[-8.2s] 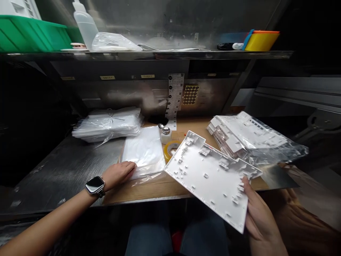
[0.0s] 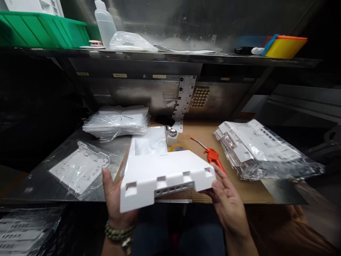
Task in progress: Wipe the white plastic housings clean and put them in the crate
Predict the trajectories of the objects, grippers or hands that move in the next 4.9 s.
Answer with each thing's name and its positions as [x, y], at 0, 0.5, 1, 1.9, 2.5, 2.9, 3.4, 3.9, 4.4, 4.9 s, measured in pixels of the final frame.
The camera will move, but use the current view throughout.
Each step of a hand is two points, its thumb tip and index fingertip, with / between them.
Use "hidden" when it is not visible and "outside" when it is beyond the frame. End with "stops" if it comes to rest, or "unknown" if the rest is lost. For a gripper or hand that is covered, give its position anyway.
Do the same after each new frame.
white plastic housing: [166, 178] hidden hidden [146, 176] [145, 175] [150, 175] [147, 176] [145, 177] [153, 183] [164, 179]
small white wipe: hidden hidden [186, 154] [165, 173] [150, 191] [165, 202] [220, 170] [200, 169] [208, 170] [214, 168]
right hand: [214, 182]/[211, 165] [176, 153]/[178, 152] [188, 157]/[185, 150] [167, 179]/[163, 174] [154, 195]/[147, 190] [171, 203]/[169, 199] [221, 173]/[219, 165] [203, 174]/[203, 171] [210, 164]/[210, 162] [215, 168]/[216, 164]

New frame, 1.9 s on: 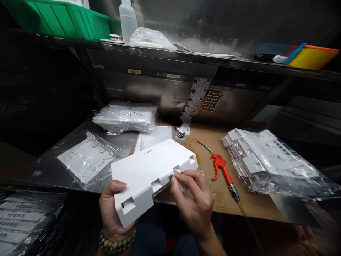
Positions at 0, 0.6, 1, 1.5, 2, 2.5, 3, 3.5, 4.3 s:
white plastic housing: [153, 174] [153, 174] [157, 174] [155, 175] [152, 175] [161, 182] [171, 180] [180, 183] [171, 172]
small white wipe: [175, 174] [159, 190] [177, 204] [230, 178] [210, 175] [217, 176] [223, 175] [230, 175] [201, 182]
left hand: [128, 185]/[128, 156] [135, 183]/[138, 158] [132, 176]/[142, 156] unknown
right hand: [176, 181]/[173, 175] [162, 195]/[157, 190] [181, 206]/[181, 202] [233, 181]/[231, 173] [214, 180]/[215, 177] [221, 170]/[220, 168] [227, 176]/[227, 171] [239, 174]/[225, 172] [206, 189]/[207, 178]

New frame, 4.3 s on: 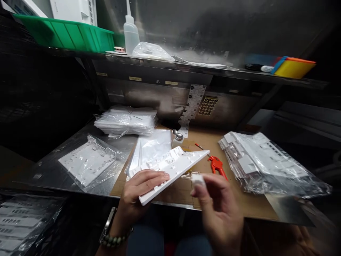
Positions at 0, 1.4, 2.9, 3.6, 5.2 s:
white plastic housing: [169, 171] [171, 169] [172, 164] [169, 162] [161, 186]
small white wipe: [198, 181] [170, 182] [157, 205] [159, 202] [216, 158]
left hand: [159, 187]/[168, 179] [161, 190]/[172, 181] [163, 165]/[171, 156] [163, 164]/[163, 152] [133, 187]/[137, 166]
right hand: [201, 185]/[202, 175] [183, 182]/[178, 180] [166, 207]/[161, 202] [164, 202]/[158, 198] [227, 158]/[226, 153]

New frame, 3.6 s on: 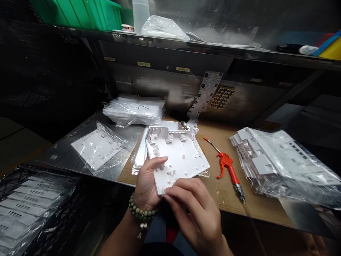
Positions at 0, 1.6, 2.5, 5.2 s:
white plastic housing: [176, 155] [166, 179] [196, 180] [95, 211]
small white wipe: [164, 193] [235, 153] [225, 160] [194, 156]
left hand: [170, 157]/[170, 144] [138, 177]/[143, 156] [199, 185]/[183, 154] [92, 222]/[93, 215]
right hand: [170, 197]/[164, 192] [244, 156]/[244, 150] [231, 163]/[234, 157] unknown

